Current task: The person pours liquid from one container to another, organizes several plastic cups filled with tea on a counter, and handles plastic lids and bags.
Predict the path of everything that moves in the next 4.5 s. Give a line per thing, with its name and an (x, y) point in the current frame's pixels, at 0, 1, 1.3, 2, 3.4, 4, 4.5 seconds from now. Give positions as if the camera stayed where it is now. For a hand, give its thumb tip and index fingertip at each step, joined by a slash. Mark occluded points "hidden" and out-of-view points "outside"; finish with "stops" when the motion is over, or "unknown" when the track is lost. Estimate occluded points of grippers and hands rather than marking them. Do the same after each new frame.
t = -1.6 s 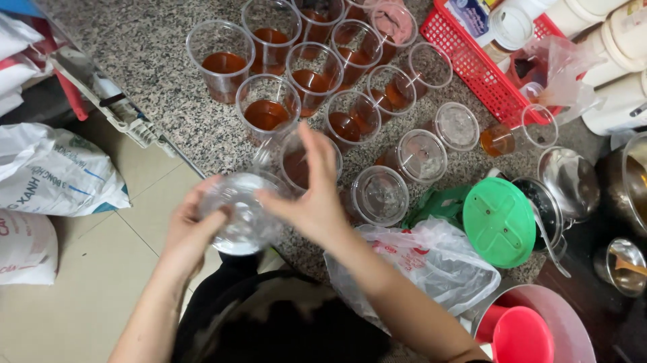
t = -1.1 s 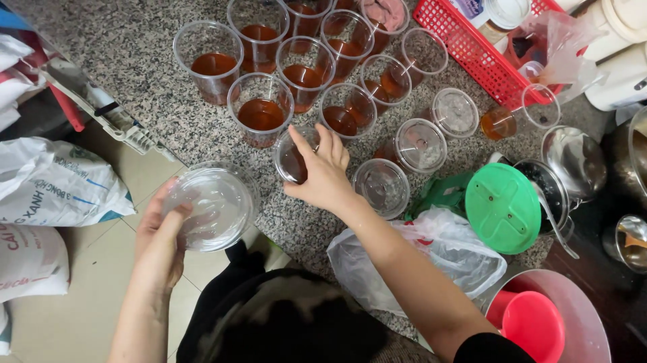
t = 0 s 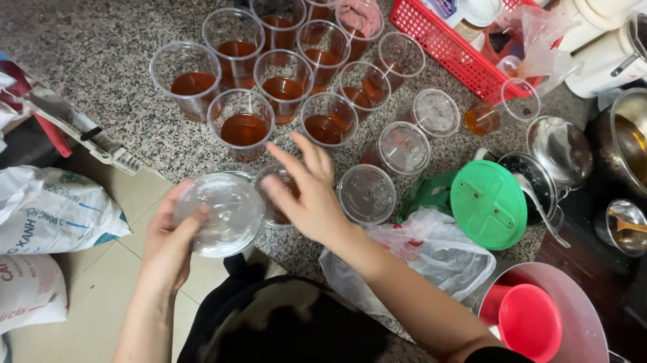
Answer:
stack of clear plastic lids: (220, 214) (214, 221) (215, 223) (223, 218) (239, 196) (224, 208) (220, 215)
clear plastic lid: hidden (330, 115) (328, 119) (324, 123) (325, 130) stops
clear plastic lid: hidden hidden hidden hidden (241, 191) (353, 87) (359, 91)
left hand: (202, 208)/(193, 183) (197, 211)/(191, 193) (196, 212)/(189, 195) (206, 207)/(200, 190) (200, 172)/(217, 159) (196, 196)/(197, 181) (191, 205)/(193, 190)
right hand: (268, 186)/(272, 145) (298, 136)/(318, 91) (301, 134)/(328, 90) (295, 137)/(323, 96) (239, 244)/(242, 150) (333, 101)/(368, 68) (336, 101)/(352, 67)

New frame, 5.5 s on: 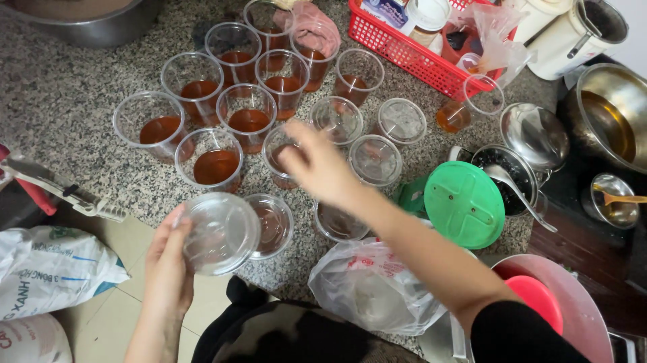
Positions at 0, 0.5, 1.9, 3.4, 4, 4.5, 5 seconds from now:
stack of clear plastic lids: (217, 233) (238, 208) (217, 213) (201, 199) (157, 217) (143, 231) (148, 229)
clear plastic lid: hidden (231, 208) (378, 65) (363, 62) stops
clear plastic lid: hidden hidden hidden (178, 194) (227, 143) (236, 144) (227, 143)
left hand: (184, 224)/(186, 205) (194, 185)/(223, 175) (183, 207)/(188, 183) (149, 185)/(175, 168) (119, 215)/(116, 199) (103, 234)/(100, 219) (108, 232)/(105, 216)
right hand: (284, 156)/(286, 127) (235, 252)/(236, 168) (360, 72)/(386, 37) (213, 245)/(187, 158) (237, 176)/(239, 116) (234, 159)/(244, 115) (226, 171)/(221, 122)

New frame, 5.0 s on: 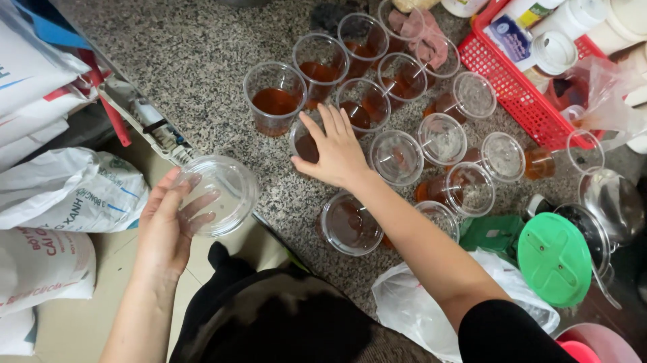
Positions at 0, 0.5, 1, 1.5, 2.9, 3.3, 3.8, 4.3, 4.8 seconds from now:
stack of clear plastic lids: (214, 196) (220, 200) (249, 185) (265, 180) (239, 197) (242, 199) (244, 198) (241, 205) (238, 202)
clear plastic lid: (317, 137) (316, 135) (317, 169) stops
clear plastic lid: hidden hidden hidden (274, 181) (358, 105) (361, 103) (359, 109) (355, 107) (349, 111)
left hand: (182, 189)/(181, 172) (189, 189)/(189, 174) (218, 172)/(218, 154) (228, 156)/(251, 146) (197, 184)/(206, 172) (204, 186)/(212, 175) (207, 186)/(213, 173) (207, 196)/(210, 181) (198, 190)/(205, 177)
right hand: (295, 160)/(305, 111) (293, 152)/(293, 115) (295, 164)/(295, 128) (258, 221)/(274, 139) (333, 114)/(351, 77) (334, 105)/(347, 78) (331, 112)/(345, 83) (332, 102)/(342, 82) (324, 112)/(346, 87)

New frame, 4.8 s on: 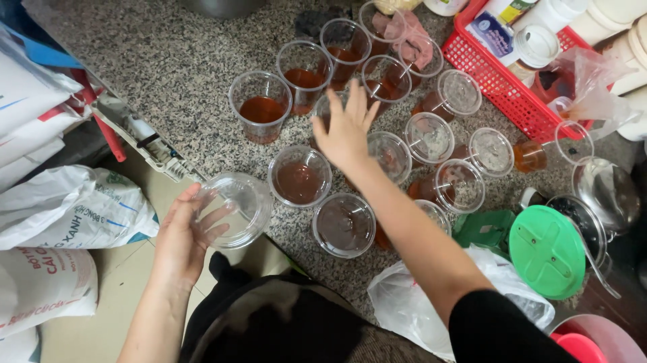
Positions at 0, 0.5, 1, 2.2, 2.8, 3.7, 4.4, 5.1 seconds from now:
stack of clear plastic lids: (233, 210) (248, 190) (234, 199) (223, 207) (222, 208) (257, 171) (263, 173) (229, 178)
clear plastic lid: hidden (249, 188) (365, 87) (379, 84) (379, 83) stops
clear plastic lid: hidden hidden hidden hidden hidden (259, 165) (266, 166) (408, 52)
left hand: (191, 199)/(198, 186) (202, 168)/(230, 159) (206, 196)/(201, 171) (192, 202)/(187, 183) (191, 204)/(186, 186) (215, 159)/(231, 141) (225, 153)/(236, 134) (185, 163)/(194, 155)
right hand: (314, 117)/(334, 91) (247, 230)/(250, 145) (345, 103)/(378, 68) (358, 84)/(372, 61) (358, 83)/(375, 58) (258, 223)/(253, 131) (263, 219)/(264, 133) (392, 73)/(428, 29)

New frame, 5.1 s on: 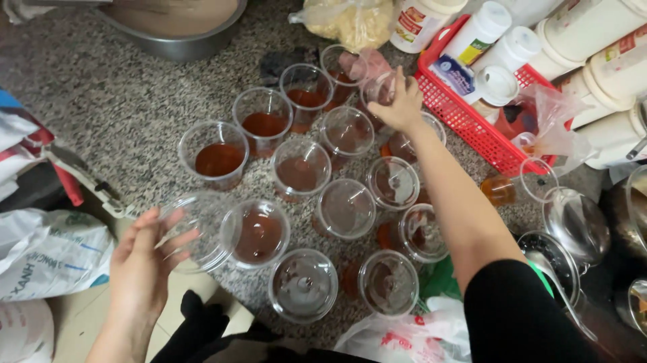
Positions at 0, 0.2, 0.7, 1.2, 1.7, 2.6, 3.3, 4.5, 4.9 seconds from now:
stack of clear plastic lids: (199, 232) (193, 232) (204, 225) (201, 228) (200, 224) (208, 223) (170, 243) (165, 241) (188, 204)
clear plastic lid: (382, 91) (382, 93) (380, 95) (383, 93) (378, 94) (400, 104) stops
clear plastic lid: hidden hidden hidden hidden hidden (217, 215) (255, 142) (250, 155) (248, 170)
left hand: (150, 222)/(161, 210) (145, 224)/(154, 215) (153, 219)/(162, 210) (150, 222)/(161, 214) (140, 227)/(154, 214) (177, 222)/(188, 214) (135, 250)/(150, 237) (132, 246)/(140, 240) (166, 208)/(181, 194)
right hand: (369, 109)/(401, 66) (364, 108)/(385, 69) (362, 92)/(380, 75) (363, 91)/(377, 73) (359, 85)/(382, 74) (217, 264)/(195, 187) (237, 162)/(252, 113) (225, 171)/(234, 131) (193, 253)/(173, 167)

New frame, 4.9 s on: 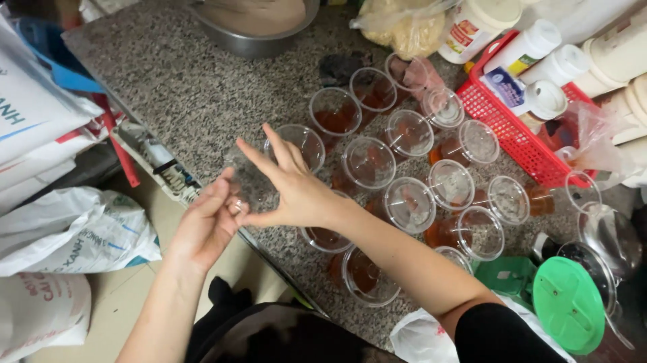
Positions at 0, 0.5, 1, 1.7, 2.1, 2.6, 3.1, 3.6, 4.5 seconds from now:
stack of clear plastic lids: (253, 177) (332, 110) (331, 109) (328, 110) (326, 108) (329, 112) (340, 114) stops
white plastic bag with red print: (425, 338) (425, 338) (425, 338) (425, 338) (425, 338) (425, 338) (425, 338) outside (482, 360)
left hand: (219, 183)/(232, 171) (270, 164)/(251, 153) (268, 171)/(260, 159) (265, 172)/(256, 160) (263, 171)/(255, 160) (257, 175)/(247, 165) (390, 217)/(400, 209) (452, 350)/(462, 353) (422, 361)/(438, 348)
right hand: (246, 225)/(239, 143) (316, 123)/(333, 83) (308, 122)/(329, 81) (304, 115)/(321, 85) (306, 112)/(318, 84) (317, 111)/(328, 85) (484, 272)/(484, 257) outside outside

